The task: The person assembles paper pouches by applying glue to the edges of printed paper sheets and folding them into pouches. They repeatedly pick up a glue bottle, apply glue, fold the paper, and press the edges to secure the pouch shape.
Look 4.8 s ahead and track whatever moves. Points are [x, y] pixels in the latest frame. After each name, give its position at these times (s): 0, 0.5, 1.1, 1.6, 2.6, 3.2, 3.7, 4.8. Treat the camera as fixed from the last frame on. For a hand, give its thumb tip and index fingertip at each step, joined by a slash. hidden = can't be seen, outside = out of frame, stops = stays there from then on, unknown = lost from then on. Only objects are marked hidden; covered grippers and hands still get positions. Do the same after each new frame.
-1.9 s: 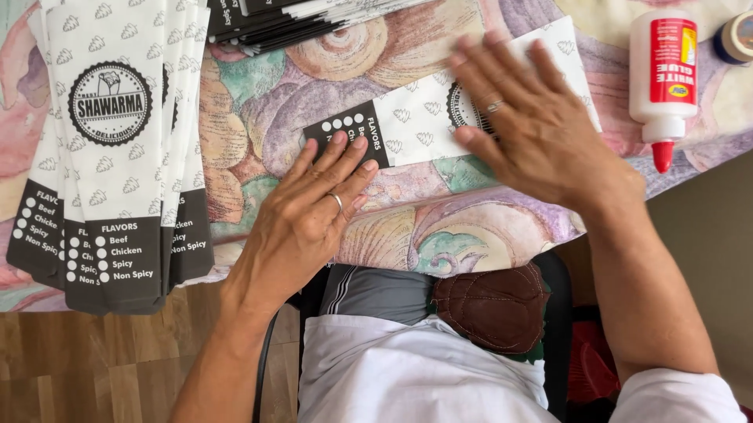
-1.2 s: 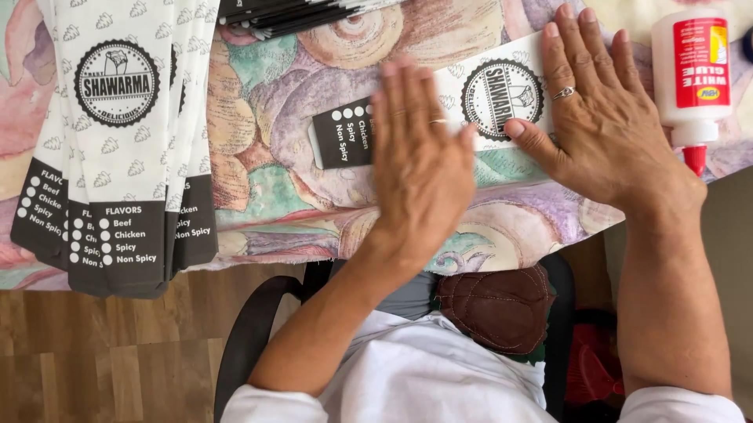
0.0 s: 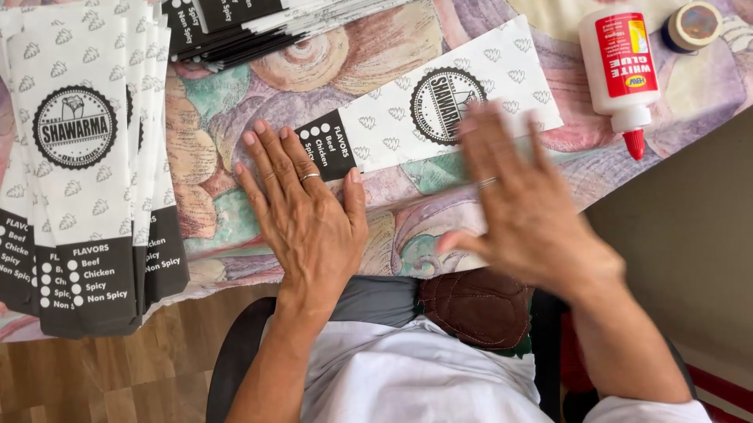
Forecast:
white glue bottle with red nozzle: [620, 71] [620, 71] [620, 71] [620, 71] [607, 81] [666, 98] [654, 98] [469, 126]
printed shawarma paper pouch: [418, 116] [411, 123] outside outside stops
printed shawarma paper pouch: [80, 168] [80, 168] [90, 163] [432, 117] [429, 107] stops
left hand: [354, 168]/[283, 128] [418, 203]/[395, 148] [47, 210]/outside [332, 178]/[343, 163] [351, 173]/[356, 155] [349, 147]/[349, 144] [340, 135]/[338, 137] [336, 121]/[337, 135]
right hand: [432, 248]/[454, 126] [498, 191]/[542, 102] outside [486, 154]/[479, 127] [606, 94]/[645, 62] [649, 117]/[709, 77] [627, 112]/[697, 94] [459, 146]/[490, 130]

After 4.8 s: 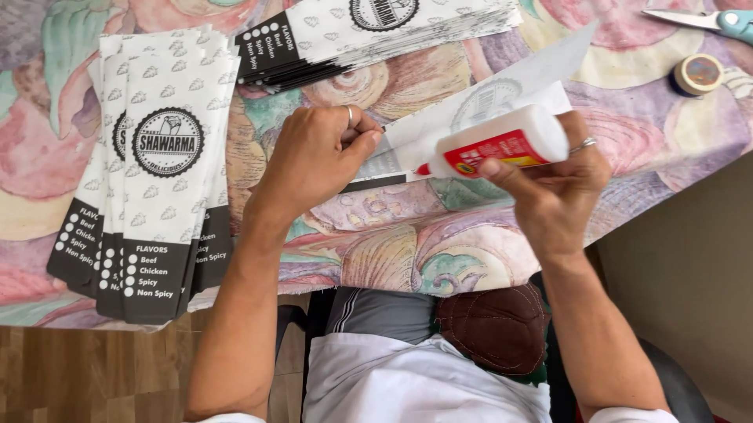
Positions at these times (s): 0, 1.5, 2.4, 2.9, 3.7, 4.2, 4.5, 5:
white glue bottle with red nozzle: [494, 147] [641, 101] stops
printed shawarma paper pouch: [453, 129] [460, 122] [468, 114] [451, 124] [461, 130] [464, 133] [471, 138] [433, 195]
left hand: [375, 137]/[374, 150] [400, 176]/[391, 179] [400, 193]/[398, 175] [480, 144]/[463, 103] [367, 185]/[328, 143] [366, 184]/[325, 143] [394, 181]/[389, 132] [387, 223]/[387, 190]
right hand: [485, 164]/[513, 151] [505, 156]/[505, 156] [451, 155]/[445, 92] [519, 143]/[524, 73] [500, 140]/[503, 69] [479, 133]/[536, 53] [486, 129]/[531, 55] [485, 50]/[488, 30]

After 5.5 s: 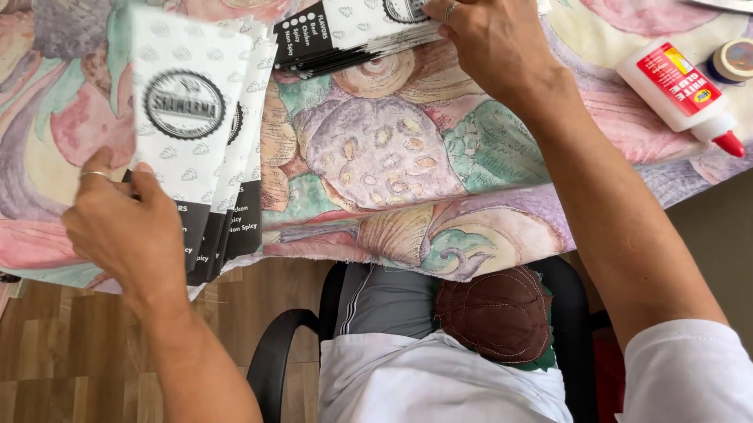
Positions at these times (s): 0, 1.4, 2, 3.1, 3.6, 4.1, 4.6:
white glue bottle with red nozzle: [679, 89] [679, 89] [667, 88] [645, 123] [681, 126] [536, 142] [410, 149]
printed shawarma paper pouch: [388, 16] [372, 10] stops
printed shawarma paper pouch: [179, 141] [470, 124] stops
left hand: [138, 174]/[106, 151] [390, 162]/[402, 153] [413, 168]/[411, 147] [400, 132]/[393, 138] [397, 123]/[389, 129] [397, 119]/[391, 125] [396, 112]/[387, 122]
right hand: [463, 10]/[463, 38] [559, 139]/[557, 134] [662, 102]/[702, 57] [613, 154]/[706, 107] [656, 147]/outside [517, 166]/[578, 144] [403, 172]/[439, 154]

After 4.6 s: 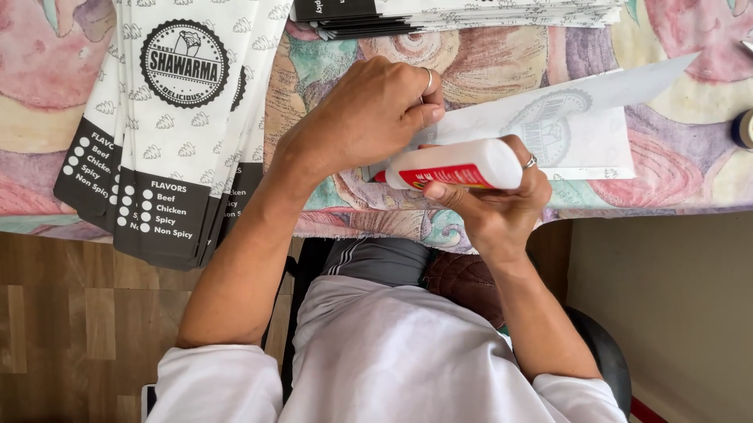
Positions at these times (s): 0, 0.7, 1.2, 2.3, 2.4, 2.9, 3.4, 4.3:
white glue bottle with red nozzle: [451, 168] [705, 132] [701, 133] [701, 133] [701, 133] [701, 133] [701, 133] [699, 145]
printed shawarma paper pouch: [500, 135] [505, 136] [506, 136] [506, 136] [505, 135] [501, 133] outside outside
printed shawarma paper pouch: [178, 106] [178, 106] [178, 106] [178, 106] [178, 106] [178, 106] [188, 82] [492, 119]
left hand: [437, 113]/[424, 121] [438, 173]/[433, 179] [441, 176]/[443, 172] [503, 157]/[475, 95] [467, 164]/[422, 104] [471, 213]/[488, 147] [161, 113]/[118, 76] [424, 159]/[444, 147]
right hand: [434, 184]/[474, 169] [684, 123]/[699, 123] [547, 164]/[546, 171] [564, 158]/[599, 88] [564, 159]/[598, 89] [563, 134]/[594, 78] outside [674, 153]/[718, 140]

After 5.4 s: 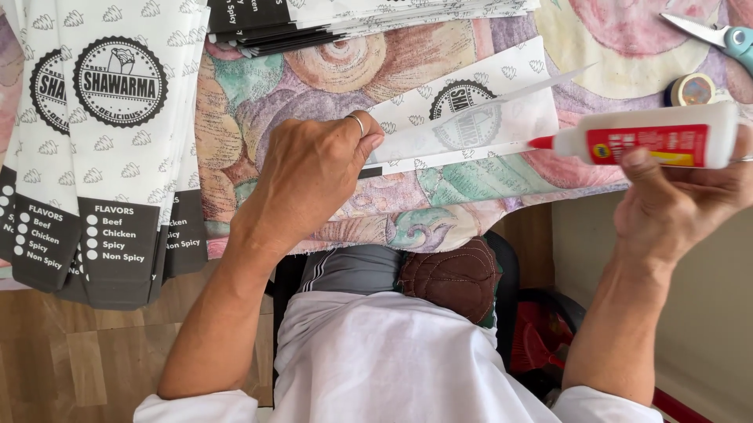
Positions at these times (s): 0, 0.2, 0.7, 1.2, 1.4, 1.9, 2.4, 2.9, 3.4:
white glue bottle with red nozzle: [645, 139] [559, 148] [398, 162] [627, 101] [624, 105] stops
left hand: [376, 137]/[364, 143] [375, 132]/[365, 134] [369, 121]/[365, 129] [382, 149]/[376, 147] [371, 178]/[398, 162] [348, 206]/[361, 168] [404, 164]/[388, 119] [380, 171]/[326, 111] [429, 213]/[419, 158]
right hand: [630, 151]/[722, 123] [548, 159]/[584, 154] [392, 177]/[429, 176] [653, 93]/[665, 135] [638, 91]/[679, 78] [472, 195]/[482, 143] [498, 183]/[504, 139] [463, 132]/[509, 46] [478, 114]/[536, 28]

